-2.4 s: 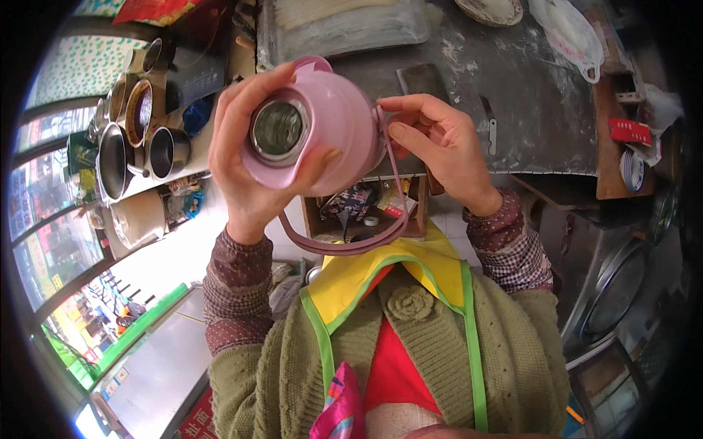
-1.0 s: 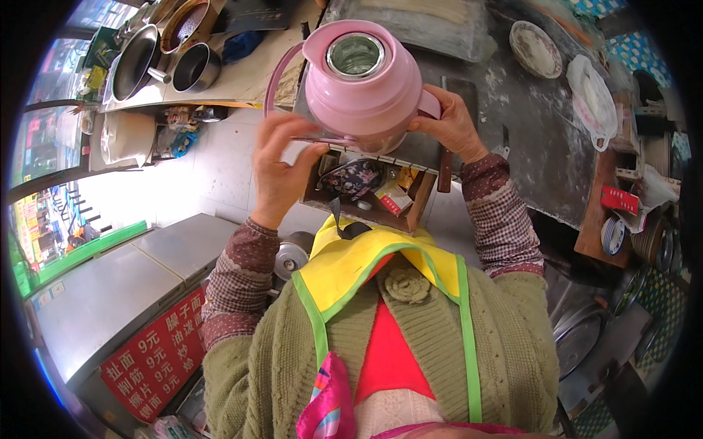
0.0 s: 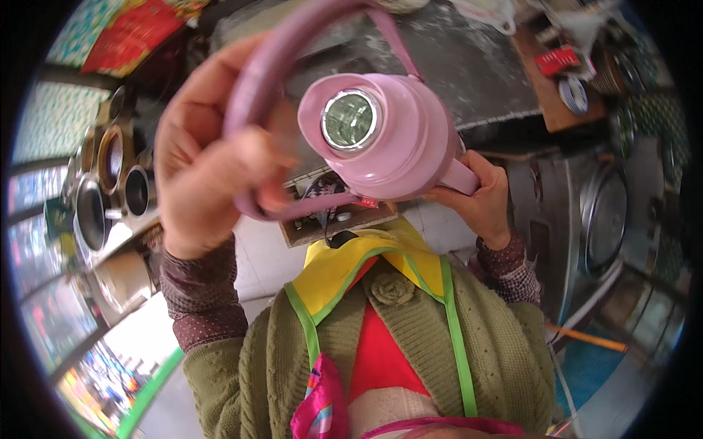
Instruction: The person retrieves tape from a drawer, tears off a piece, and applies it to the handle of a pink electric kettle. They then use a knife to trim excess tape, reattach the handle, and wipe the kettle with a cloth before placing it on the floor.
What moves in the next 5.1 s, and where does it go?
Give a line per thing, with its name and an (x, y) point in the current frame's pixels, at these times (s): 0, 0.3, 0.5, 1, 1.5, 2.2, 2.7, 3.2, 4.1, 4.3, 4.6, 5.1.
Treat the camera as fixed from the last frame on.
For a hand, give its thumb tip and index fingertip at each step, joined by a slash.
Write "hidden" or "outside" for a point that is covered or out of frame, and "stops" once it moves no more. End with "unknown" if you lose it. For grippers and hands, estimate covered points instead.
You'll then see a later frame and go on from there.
pink thermos flask with carry handle: (390, 140) (472, 189) (488, 210) (538, 259) (518, 318) (534, 276) (502, 233) (492, 220) (469, 183) (466, 181) (468, 180) (503, 171)
pink cup-shaped thermos lid: hidden (265, 94) (265, 94) (265, 94) (265, 94) (265, 94) (265, 94) (265, 94) (265, 94) (265, 94) (265, 94) (250, 98)
silver thermos stopper: hidden hidden hidden hidden hidden hidden hidden hidden (457, 171) (458, 167) (464, 160) (573, 130)
left hand: (277, 150)/(288, 43) (480, 309)/(526, 255) (503, 260)/(523, 220) (557, 269)/(573, 235) (515, 289)/(528, 288) (494, 243)/(490, 240) (331, 186)/(322, 175) (270, 96)/(255, 84) (451, 197)/(462, 163) (456, 196)/(462, 164) (449, 175)/(450, 139) (246, 107)/(241, 105)
right hand: (424, 194)/(445, 173) (477, 228)/(487, 225) (497, 245)/(499, 240) (528, 286)/(521, 278) (503, 338)/(501, 332) (546, 302)/(549, 291) (532, 259)/(525, 241) (514, 252)/(508, 236) (485, 211)/(493, 200) (485, 209)/(493, 196) (492, 205)/(499, 197) (546, 190)/(538, 171)

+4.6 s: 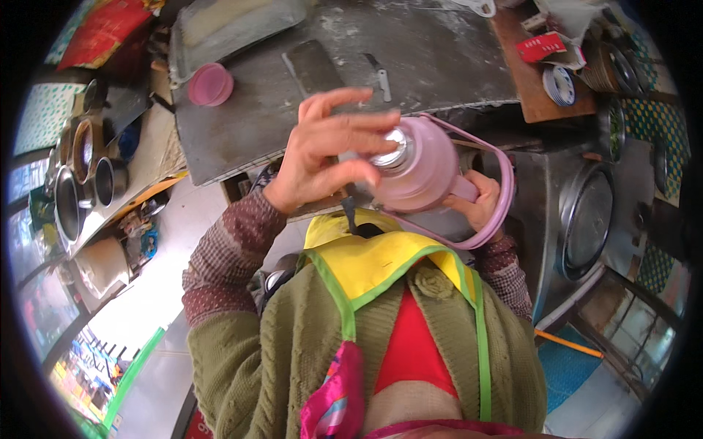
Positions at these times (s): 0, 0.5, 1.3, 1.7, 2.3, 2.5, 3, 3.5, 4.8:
pink thermos flask with carry handle: (415, 170) (460, 162) (445, 173) (449, 182) (456, 194) (464, 201) (478, 212) (471, 187) (415, 182)
pink cup-shaped thermos lid: (210, 85) (210, 84) (403, 95) (444, 134) (451, 149) (460, 155) (465, 206) (461, 197) (413, 195)
silver thermos stopper: (389, 149) (549, 121) (439, 126) hidden hidden hidden hidden hidden hidden
left hand: (370, 166)/(371, 126) (203, 94)/(200, 92) (399, 121)/(385, 58) (442, 166)/(453, 118) (461, 234)/(490, 196) (445, 274)/(470, 252) (476, 236)/(474, 234) (474, 229)/(474, 219) (415, 214)/(416, 212)
right hand: (441, 200)/(452, 191) (510, 186)/(504, 164) (466, 199)/(470, 200) (458, 206)/(465, 203) (457, 221)/(462, 213) (457, 219)/(459, 224) (455, 233)/(458, 229) (494, 213)/(486, 210) (430, 211)/(426, 211)

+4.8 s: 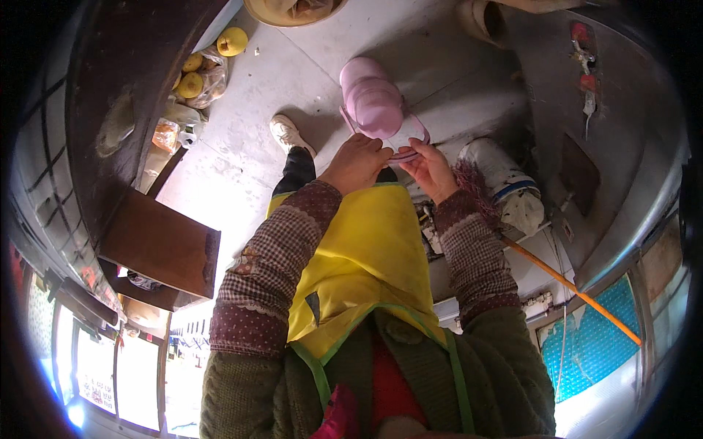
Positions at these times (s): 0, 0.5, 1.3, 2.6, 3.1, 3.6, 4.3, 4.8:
pink thermos flask with carry handle: (369, 97) (370, 98) (379, 99) (527, 422) outside outside outside outside
pink cup-shaped thermos lid: (380, 114) (378, 122) (410, 123) (584, 424) outside hidden hidden hidden
left hand: (383, 166)/(383, 160) (352, 157)/(355, 134) (356, 145)/(344, 112) outside outside outside outside outside
right hand: (416, 142)/(409, 142) (387, 132)/(393, 120) (378, 133)/(384, 118) (447, 349)/(488, 323) (418, 412)/(448, 408) (410, 429)/(419, 429) (415, 424)/(418, 418) outside/(438, 436)

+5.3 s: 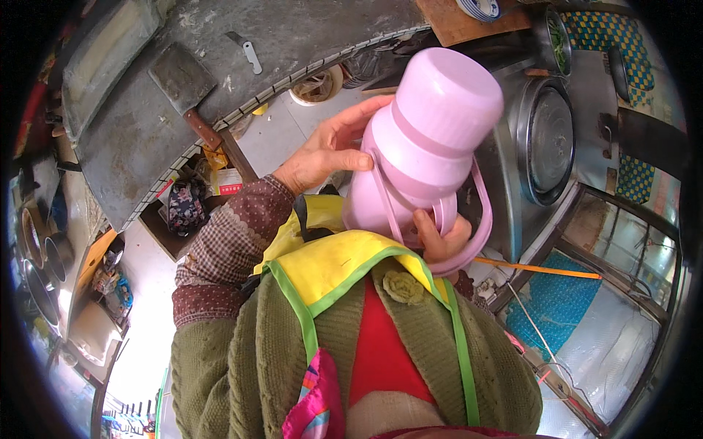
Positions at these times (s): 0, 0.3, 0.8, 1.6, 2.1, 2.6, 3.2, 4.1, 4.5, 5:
pink thermos flask with carry handle: (412, 165) (412, 162) (417, 161) (420, 163) (418, 148) (428, 175) (446, 180) (455, 171) (450, 173) (446, 167)
pink cup-shaped thermos lid: (448, 99) (446, 94) (457, 103) (458, 108) (426, 97) (421, 139) (461, 136) (463, 124) (483, 109) (476, 102)
left hand: (375, 162)/(393, 99) (385, 152)/(394, 101) (398, 160)/(399, 104) (405, 188)/(391, 112) (442, 228)/(469, 208) (456, 94)/(456, 114) (475, 89)/(484, 108) (471, 97)/(466, 94) (438, 80)/(435, 80) (412, 42)/(417, 64)
right hand: (416, 214)/(416, 215) (425, 199)/(423, 213) (435, 195)/(430, 214) (440, 197)/(436, 217) (420, 184)/(416, 184) (421, 199)/(419, 198) (438, 199)/(433, 202) (437, 197)/(432, 203) (446, 199)/(438, 214) (445, 195)/(438, 210)

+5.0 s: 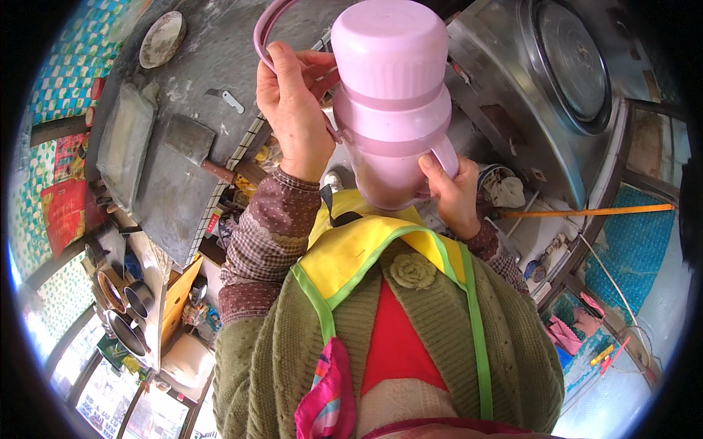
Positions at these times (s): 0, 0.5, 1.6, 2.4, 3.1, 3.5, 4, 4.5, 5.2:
pink thermos flask with carry handle: (392, 130) (391, 131) (414, 116) (437, 58) (549, 121) (547, 159) (560, 174) (559, 136) (552, 104)
pink cup-shaped thermos lid: (390, 49) (390, 50) (403, 105) (406, 6) (549, 94) (558, 127) (579, 144) (575, 102) (556, 68)
blue and grey cloth: (562, 357) (562, 357) (562, 357) (562, 357) (562, 357) (562, 357) (562, 357) (560, 374) (552, 126)
left hand: (272, 48)/(304, 55) (264, 48)/(302, 59) (401, 43)/(410, 74) outside (611, 80)/(597, 89) (615, 117)/(600, 132) (615, 108)/(608, 123) (601, 65)/(605, 78) (568, 4)/(574, 26)
right hand: (421, 157)/(424, 176) (414, 166)/(415, 176) (425, 158)/(432, 149) (428, 89)/(437, 68) (506, 147)/(521, 138) (507, 171)/(517, 169) (550, 284)/(550, 284) (543, 390)/(550, 392) (520, 117)/(535, 99)

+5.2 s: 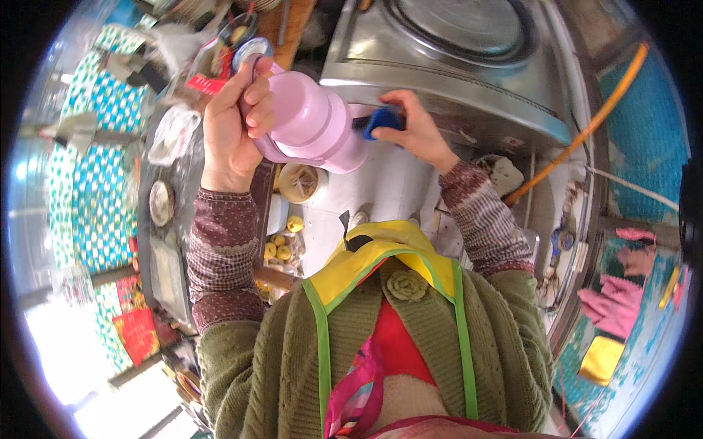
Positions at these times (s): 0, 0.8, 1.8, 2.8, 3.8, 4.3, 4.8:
pink thermos flask with carry handle: (321, 126) (160, 185) (202, 177) (211, 164) (205, 140) (207, 149) (201, 155)
pink cup-shaped thermos lid: (291, 104) (141, 182) (170, 152) hidden (192, 105) (187, 124) (180, 138)
blue and grey cloth: (382, 122) (226, 158) (146, 175) (128, 166) (171, 168) (150, 130) (182, 119)
left hand: (240, 65)/(267, 62) (111, 183)/(120, 171) (189, 197)/(173, 194) (197, 182)/(177, 182) (186, 183)/(179, 182) (183, 179)/(181, 182) (181, 180)/(173, 186)
right hand: (378, 131)/(386, 101) (224, 156)/(217, 146) (176, 187)/(163, 165) (152, 162)/(141, 156) (203, 161)/(191, 158) (178, 137)/(175, 111) (200, 121)/(200, 113)

